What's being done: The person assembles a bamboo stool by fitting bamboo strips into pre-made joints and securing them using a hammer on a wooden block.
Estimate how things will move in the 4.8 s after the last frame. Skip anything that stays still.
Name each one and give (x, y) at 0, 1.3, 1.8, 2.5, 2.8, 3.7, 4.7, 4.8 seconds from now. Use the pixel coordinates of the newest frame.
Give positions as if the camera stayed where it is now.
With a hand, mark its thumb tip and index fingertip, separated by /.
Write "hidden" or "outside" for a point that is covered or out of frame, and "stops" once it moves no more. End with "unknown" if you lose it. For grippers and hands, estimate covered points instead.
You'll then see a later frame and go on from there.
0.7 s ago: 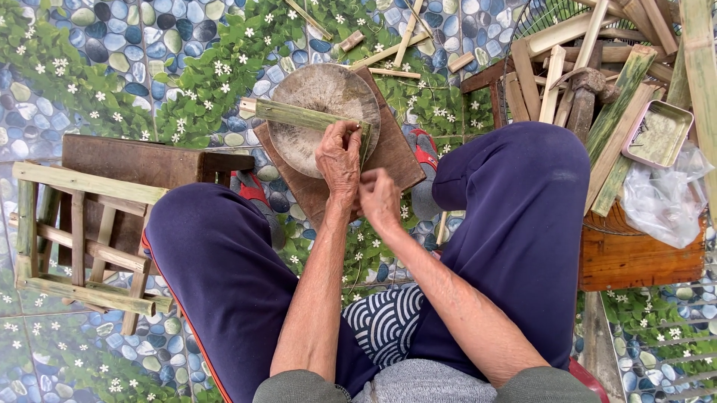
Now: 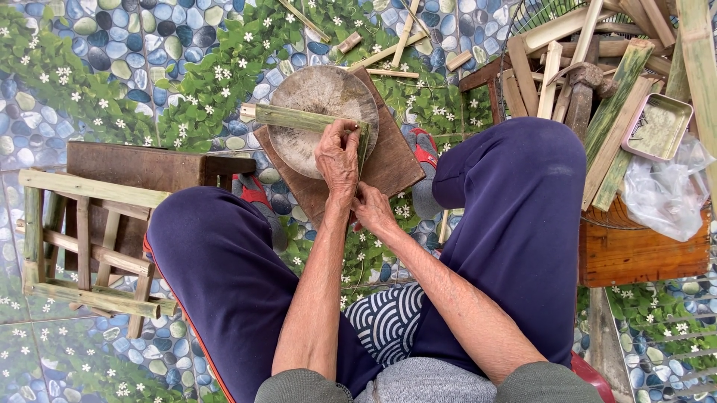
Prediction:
claw hammer with wooden handle: (578, 116) (578, 116) (611, 149) (402, 193) (389, 187) (386, 184) (378, 188) (381, 189)
long narrow green bamboo strip: (357, 190) (362, 174) (369, 151) stops
right hand: (350, 197)/(347, 198) (606, 83)/(618, 81) (597, 114)/(609, 105) (392, 155)/(398, 154) (384, 155)/(396, 143) (385, 158)/(401, 143) (378, 164)/(392, 150) (381, 162)/(394, 149)

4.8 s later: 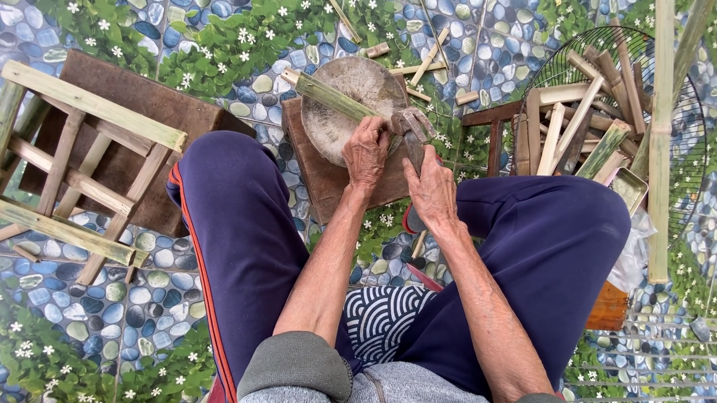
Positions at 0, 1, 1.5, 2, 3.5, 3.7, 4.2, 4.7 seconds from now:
claw hammer with wooden handle: (423, 177) (427, 168) (422, 172) (426, 173) (425, 188) (422, 189) (411, 191) (456, 183)
long narrow green bamboo strip: (393, 147) hidden hidden hidden (361, 183) (359, 182) (358, 185) (359, 179)
left hand: (387, 131)/(387, 132) (388, 132)/(387, 131) (388, 132)/(387, 131) (390, 133)/(388, 131) (385, 140)/(381, 135) (388, 145)/(384, 141) (365, 186)/(361, 176) (364, 180)/(362, 179)
right hand: (407, 159)/(419, 151) (407, 159)/(419, 151) (409, 158)/(420, 148) (410, 158)/(421, 149) (413, 159)/(426, 158) (404, 162)/(412, 164) (400, 164)/(404, 161) (449, 149)/(453, 146)

